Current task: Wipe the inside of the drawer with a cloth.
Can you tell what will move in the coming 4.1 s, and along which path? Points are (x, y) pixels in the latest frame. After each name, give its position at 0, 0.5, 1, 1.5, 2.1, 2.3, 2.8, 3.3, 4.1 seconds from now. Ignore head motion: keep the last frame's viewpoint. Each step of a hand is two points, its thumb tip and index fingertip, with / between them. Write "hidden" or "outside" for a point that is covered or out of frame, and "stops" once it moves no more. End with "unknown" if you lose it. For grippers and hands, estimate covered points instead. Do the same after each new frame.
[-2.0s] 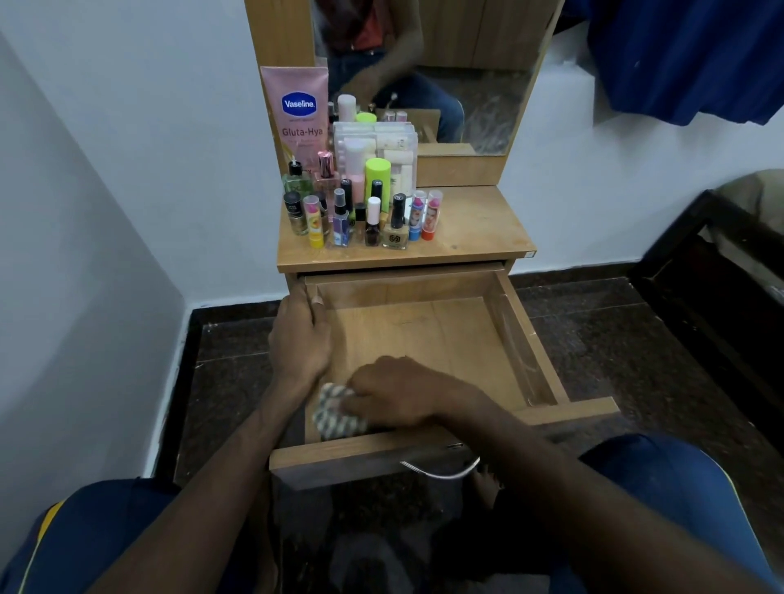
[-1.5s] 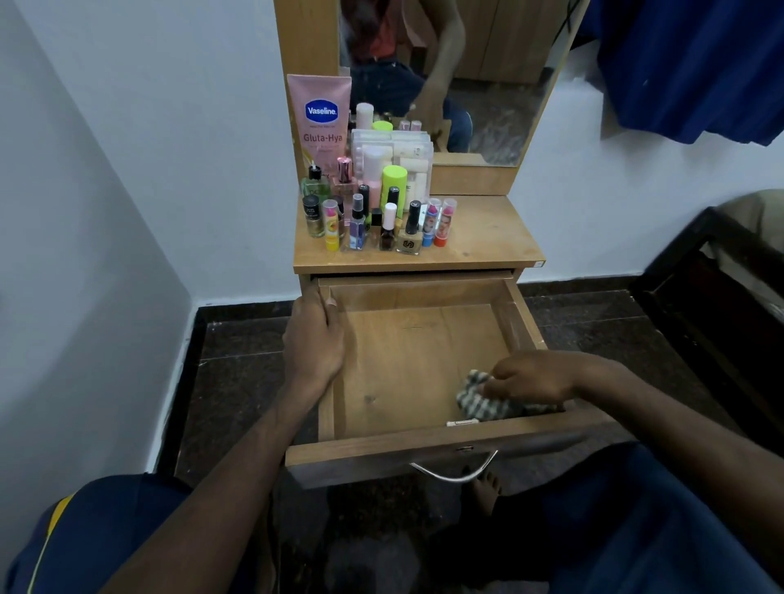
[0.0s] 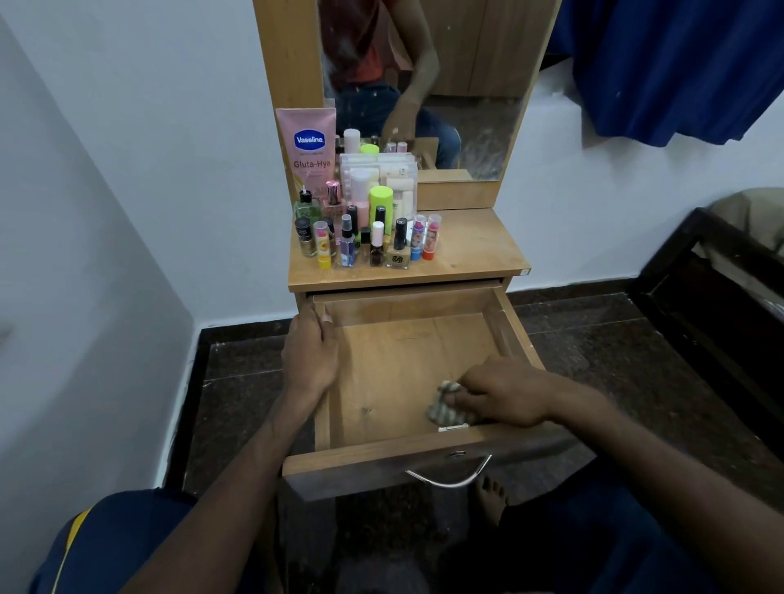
green and white checked cloth: (451, 405) (412, 350) (424, 353) (427, 337) (497, 343) (514, 360) (504, 350) (505, 386) (521, 410)
left hand: (325, 312)/(326, 315) (400, 308)/(415, 334) (384, 292)/(428, 312) (431, 316)/(441, 343) (508, 321)/(507, 336) (516, 357)/(517, 371) (512, 317)/(513, 339) (511, 331)/(506, 362) (542, 385)/(530, 405)
right hand: (447, 393)/(481, 406) (419, 331)/(397, 320) (443, 311)/(446, 300) (528, 320)/(527, 330) (548, 323)/(522, 341) (549, 315)/(513, 343) (548, 317)/(517, 341) stops

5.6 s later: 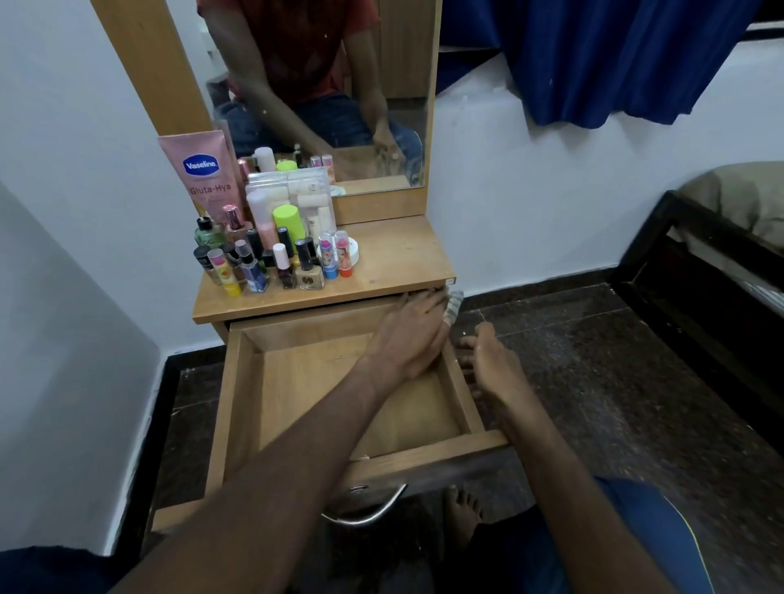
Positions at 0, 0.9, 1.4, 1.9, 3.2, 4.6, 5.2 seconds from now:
green and white checked cloth: (450, 307) (428, 346) (442, 355) (383, 391) hidden (437, 414) (430, 377)
left hand: (448, 317)/(453, 291) (428, 348)/(439, 315) (429, 337)/(438, 359) (359, 352)/(376, 367) (474, 400)/(441, 428) (431, 375)/(451, 389) (420, 340)/(429, 354)
right hand: (481, 321)/(448, 346) (487, 317)/(495, 302) (494, 321)/(492, 313) (480, 322)/(467, 332) (476, 335)/(443, 353) (469, 332)/(444, 363) (464, 334)/(438, 359)

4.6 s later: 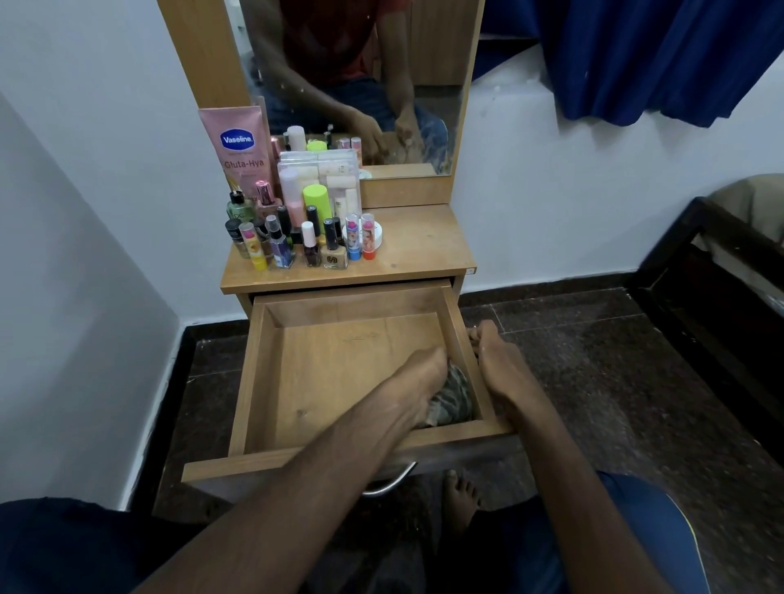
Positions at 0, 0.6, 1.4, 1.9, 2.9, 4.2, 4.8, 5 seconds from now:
green and white checked cloth: (448, 398) (443, 363) (306, 428) (332, 435) (403, 384) (382, 329) (377, 317) (364, 299)
left hand: (445, 360)/(465, 375) (435, 326)/(443, 341) (340, 397)/(312, 422) (399, 407)/(361, 428) (388, 341)/(416, 373) (331, 296)/(376, 306) (261, 347)/(243, 343) (260, 342)/(252, 345)
right hand: (485, 321)/(457, 350) (481, 323)/(452, 346) (474, 327)/(454, 351) (476, 326)/(456, 352) (476, 326)/(452, 352) (413, 280)/(378, 299) (395, 277)/(400, 290) (373, 264)/(358, 275)

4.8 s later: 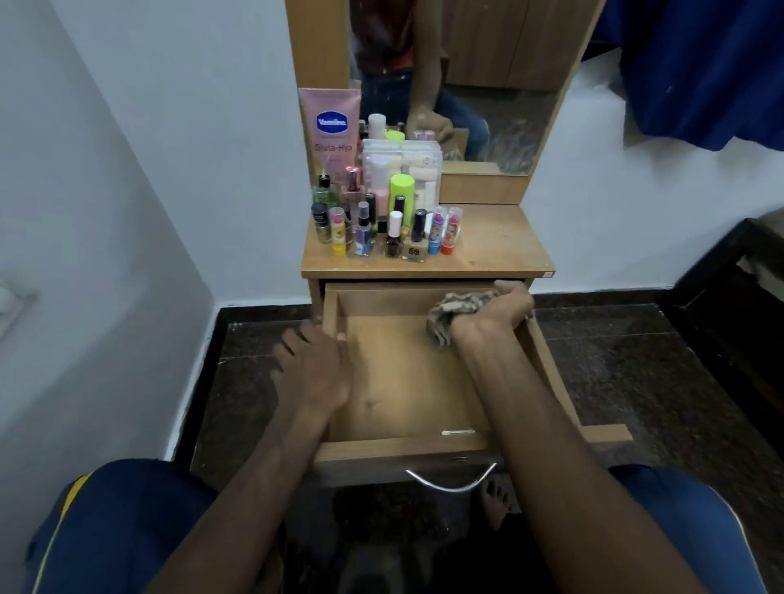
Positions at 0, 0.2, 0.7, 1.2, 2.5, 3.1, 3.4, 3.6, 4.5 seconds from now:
green and white checked cloth: (459, 312) (445, 294) (352, 301) (394, 358) (361, 415) (351, 411) (446, 408) (525, 409) (502, 321)
left hand: (339, 333)/(317, 328) (338, 329)/(325, 331) (322, 322)/(329, 334) (338, 294)/(337, 319) (335, 290)/(328, 309) (333, 291)/(328, 309) (335, 290)/(329, 299) (333, 289)/(330, 302) (330, 289)/(339, 330)
right hand: (484, 273)/(485, 288) (458, 259)/(440, 269) (335, 275)/(322, 309) (401, 344)/(385, 336) (378, 423)/(376, 443) (372, 419)/(386, 446) (450, 417)/(487, 435) (531, 415)/(560, 438) (495, 337)/(509, 304)

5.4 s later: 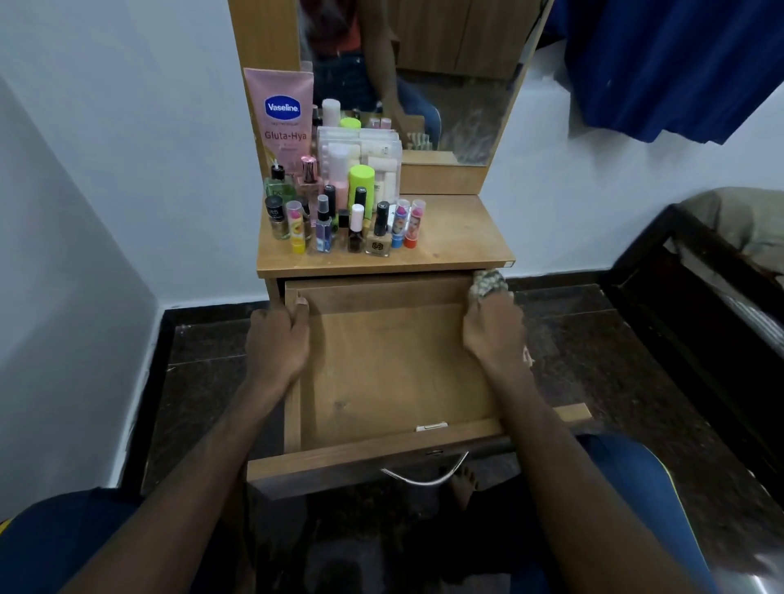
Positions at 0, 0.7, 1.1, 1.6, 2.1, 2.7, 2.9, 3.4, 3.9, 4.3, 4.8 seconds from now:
green and white checked cloth: (490, 289) (495, 302) (434, 297) (287, 368) (399, 348) (354, 335) (415, 330) (369, 332) (378, 417) stops
left hand: (301, 295)/(303, 310) (276, 299)/(300, 330) (267, 295)/(291, 330) (225, 291)/(289, 314) (293, 296)/(297, 299) (293, 296)/(298, 304) (295, 297)/(302, 308) (293, 300)/(300, 317) (305, 306)/(287, 294) (329, 308)/(320, 291) (359, 328)/(353, 339)
right hand: (480, 294)/(484, 306) (446, 307)/(460, 278) (388, 304)/(385, 294) (292, 386)/(269, 368) (416, 286)/(399, 311) (357, 365)/(328, 339) (409, 360)/(387, 328) (380, 344)/(367, 319) (364, 419)/(387, 421) (382, 416)/(380, 422) (384, 419)/(388, 428)

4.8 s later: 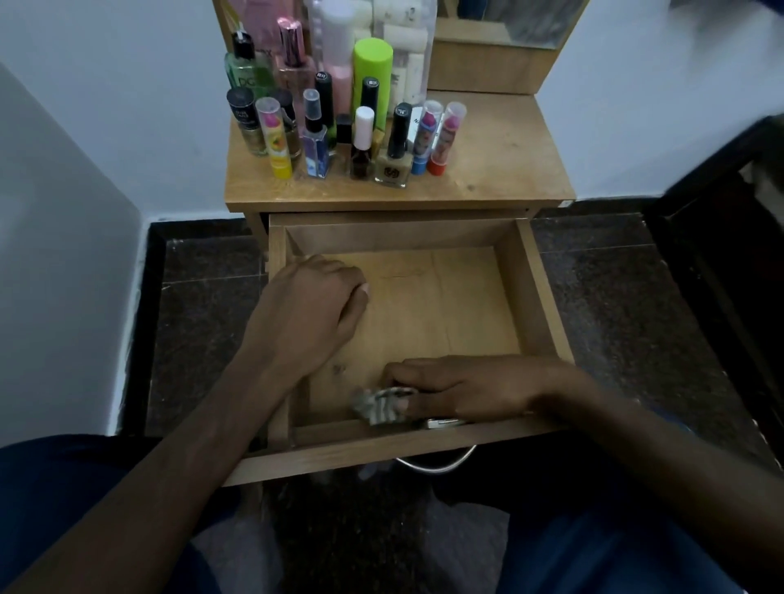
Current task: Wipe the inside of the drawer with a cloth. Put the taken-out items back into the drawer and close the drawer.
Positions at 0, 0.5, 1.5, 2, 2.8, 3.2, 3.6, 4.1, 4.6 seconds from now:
green and white checked cloth: (386, 405) (464, 364) (380, 315) (504, 316) (697, 218) (513, 136) (510, 117) (497, 137) (497, 137)
left hand: (363, 284)/(356, 295) (263, 227)/(316, 260) (214, 227)/(279, 228) (295, 222)/(306, 237) (308, 236)/(317, 253) (310, 235)/(325, 251) (317, 236)/(326, 251) (327, 238)/(330, 248) (318, 237)/(324, 254)
right hand: (389, 406)/(394, 416) (409, 340)/(423, 351) (406, 307)/(373, 286) (516, 357)/(523, 345) (744, 177)/(713, 163) (500, 189)/(489, 144) (469, 148)/(461, 107) (456, 45)/(464, 43) (411, 73)/(417, 57)

